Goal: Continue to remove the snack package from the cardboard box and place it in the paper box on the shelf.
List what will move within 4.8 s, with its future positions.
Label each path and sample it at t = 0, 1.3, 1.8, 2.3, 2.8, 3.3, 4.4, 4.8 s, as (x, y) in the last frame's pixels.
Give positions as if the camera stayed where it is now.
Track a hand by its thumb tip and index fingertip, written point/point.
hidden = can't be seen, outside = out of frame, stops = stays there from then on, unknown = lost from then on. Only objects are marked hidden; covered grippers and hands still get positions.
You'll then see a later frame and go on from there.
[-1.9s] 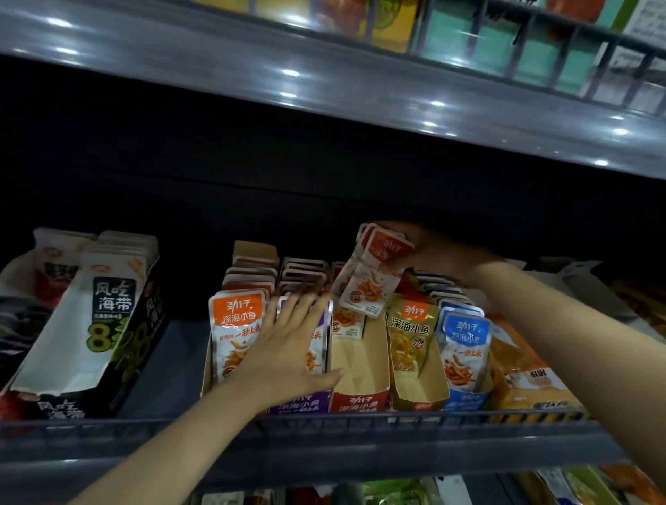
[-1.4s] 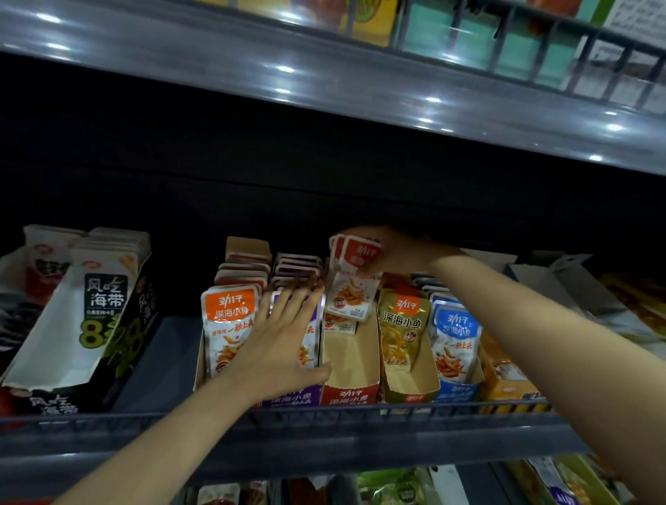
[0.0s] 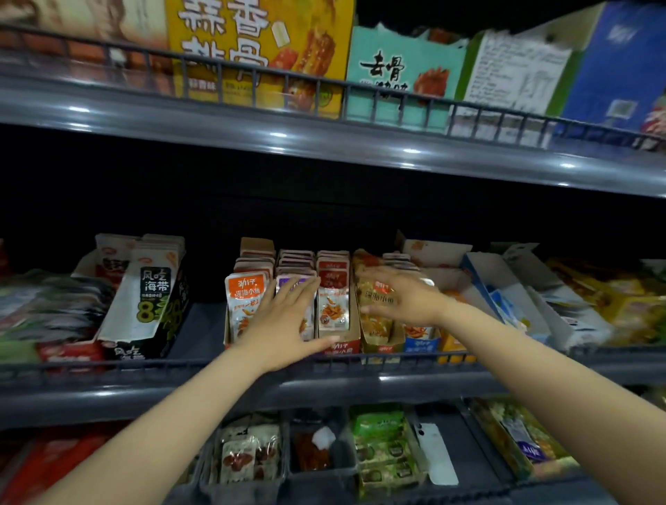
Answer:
bunch of purple snack packets: hidden outside outside outside outside outside (321, 474) (304, 456)
left hand: (339, 337)/(319, 271) outside outside outside outside outside (292, 468)/(304, 445) (305, 458)/(306, 429)
right hand: (360, 309)/(357, 268) outside outside outside outside outside (333, 470)/(323, 460) (320, 440)/(308, 423)

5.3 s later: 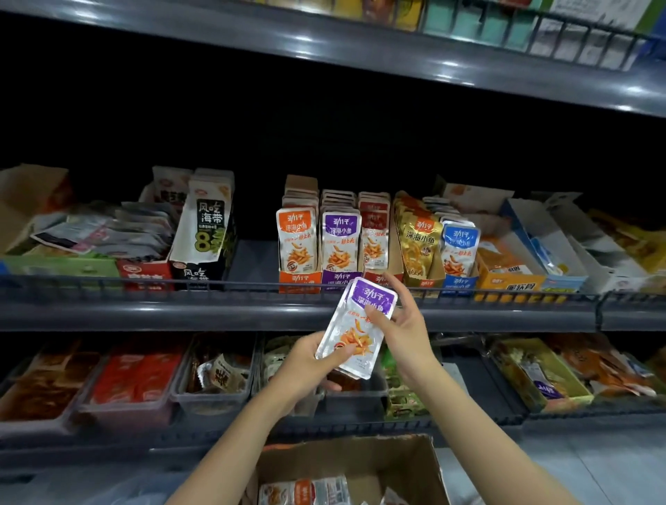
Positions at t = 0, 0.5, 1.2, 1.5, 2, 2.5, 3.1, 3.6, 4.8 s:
bunch of purple snack packets: (357, 327) (354, 280) (348, 232) (340, 247) (339, 247) (337, 236) stops
bunch of purple snack packets: outside outside outside outside outside outside outside outside (389, 481)
left hand: (355, 342)/(354, 334) (341, 292)/(347, 288) (335, 261)/(327, 226) (332, 263)/(323, 227) (334, 262)/(325, 229) (356, 345)/(344, 306) (321, 487)/(306, 455) outside/(314, 487) (380, 497)/(379, 444)
right hand: (364, 307)/(380, 275) (362, 273)/(365, 233) (352, 235)/(354, 192) (345, 251)/(342, 205) (355, 248)/(353, 203) (389, 355)/(386, 305) (391, 490)/(395, 451) outside outside

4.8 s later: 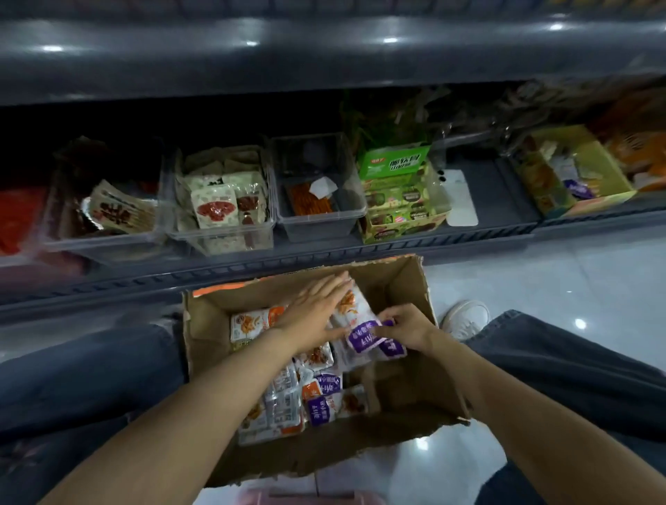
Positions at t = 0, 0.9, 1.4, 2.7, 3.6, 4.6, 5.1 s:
bunch of purple snack packets: (360, 323) (333, 305) (308, 295) outside outside outside outside
left hand: (354, 327)/(354, 273) (302, 266)/(318, 280) (316, 263)/(329, 252) outside outside (302, 250)/(290, 189) (284, 332)/(273, 300)
right hand: (370, 332)/(373, 328) (376, 269)/(356, 272) (339, 256)/(345, 205) outside outside (359, 247)/(365, 165) (356, 334)/(368, 299)

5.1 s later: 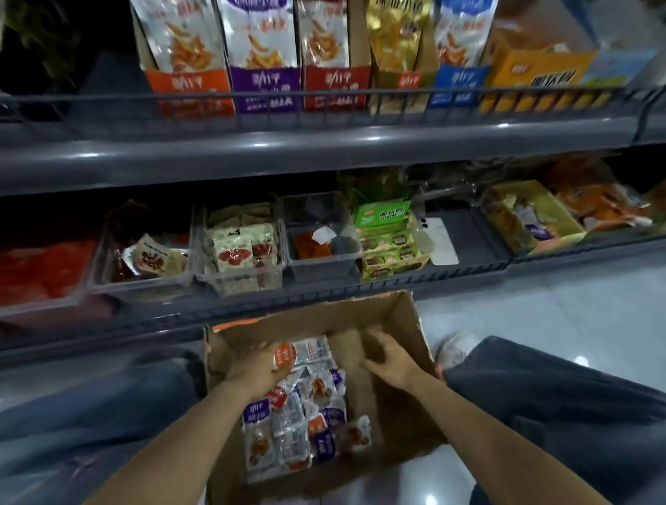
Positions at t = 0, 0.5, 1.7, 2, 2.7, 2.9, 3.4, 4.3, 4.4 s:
bunch of purple snack packets: (324, 394) (324, 394) (352, 363) (346, 352) (353, 290) (348, 295) (344, 318) (339, 285) (341, 288)
left hand: (294, 362)/(283, 335) (302, 377)/(292, 356) (333, 354)/(318, 348) (355, 356)/(346, 350) (317, 288)/(320, 279) (304, 272)/(309, 266) (368, 305)/(362, 285) (318, 275)/(318, 266) (329, 280)/(332, 267)
right hand: (358, 362)/(367, 331) (352, 390)/(357, 386) (362, 353)/(358, 357) (363, 339)/(354, 341) (407, 281)/(395, 276) (403, 280)/(393, 285) (361, 249)/(359, 269) (378, 262)/(388, 250) (370, 260)/(374, 244)

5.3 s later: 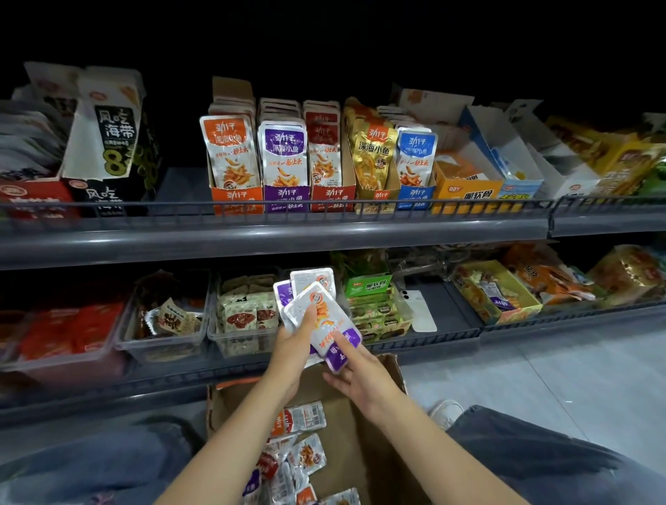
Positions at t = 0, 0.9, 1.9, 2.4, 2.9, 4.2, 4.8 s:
bunch of purple snack packets: (317, 318) (322, 281) (303, 197) (304, 156) (296, 153) (287, 162) (287, 162)
left hand: (315, 305)/(320, 302) (321, 281)/(322, 272) (294, 182)/(298, 177) (269, 142)/(287, 154) (273, 165)/(253, 127) (294, 231)/(272, 182) (269, 392)/(248, 356)
right hand: (333, 338)/(327, 338) (341, 251)/(352, 228) (306, 155)/(306, 124) (298, 142)/(304, 95) (292, 142)/(294, 92) (336, 214)/(335, 164) (331, 401)/(334, 368)

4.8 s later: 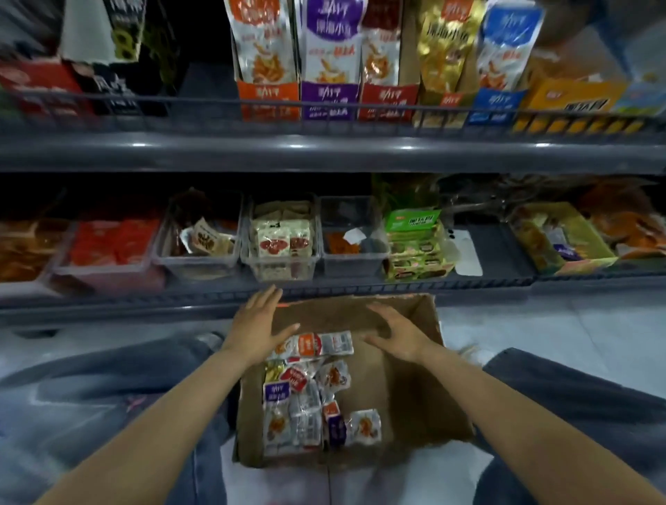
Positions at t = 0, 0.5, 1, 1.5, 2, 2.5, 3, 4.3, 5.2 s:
bunch of orange and red snack packets: (310, 345) (310, 345) (297, 340) (299, 341) (341, 317) (383, 252) (384, 217) (369, 195) (414, 14)
left hand: (300, 321)/(280, 283) (281, 323)/(261, 293) (278, 314)/(265, 299) (279, 315)/(264, 299) (341, 328)/(329, 307) (337, 239)/(338, 232) (385, 229)/(371, 213) (374, 188)/(381, 185) (409, 55)/(403, 24)
right hand: (362, 335)/(367, 304) (333, 339)/(346, 339) (307, 345)/(313, 348) (315, 347)/(315, 352) (358, 312)/(352, 309) (437, 261)/(432, 252) (414, 245)/(423, 237) (381, 195)/(399, 147) (446, 47)/(459, 11)

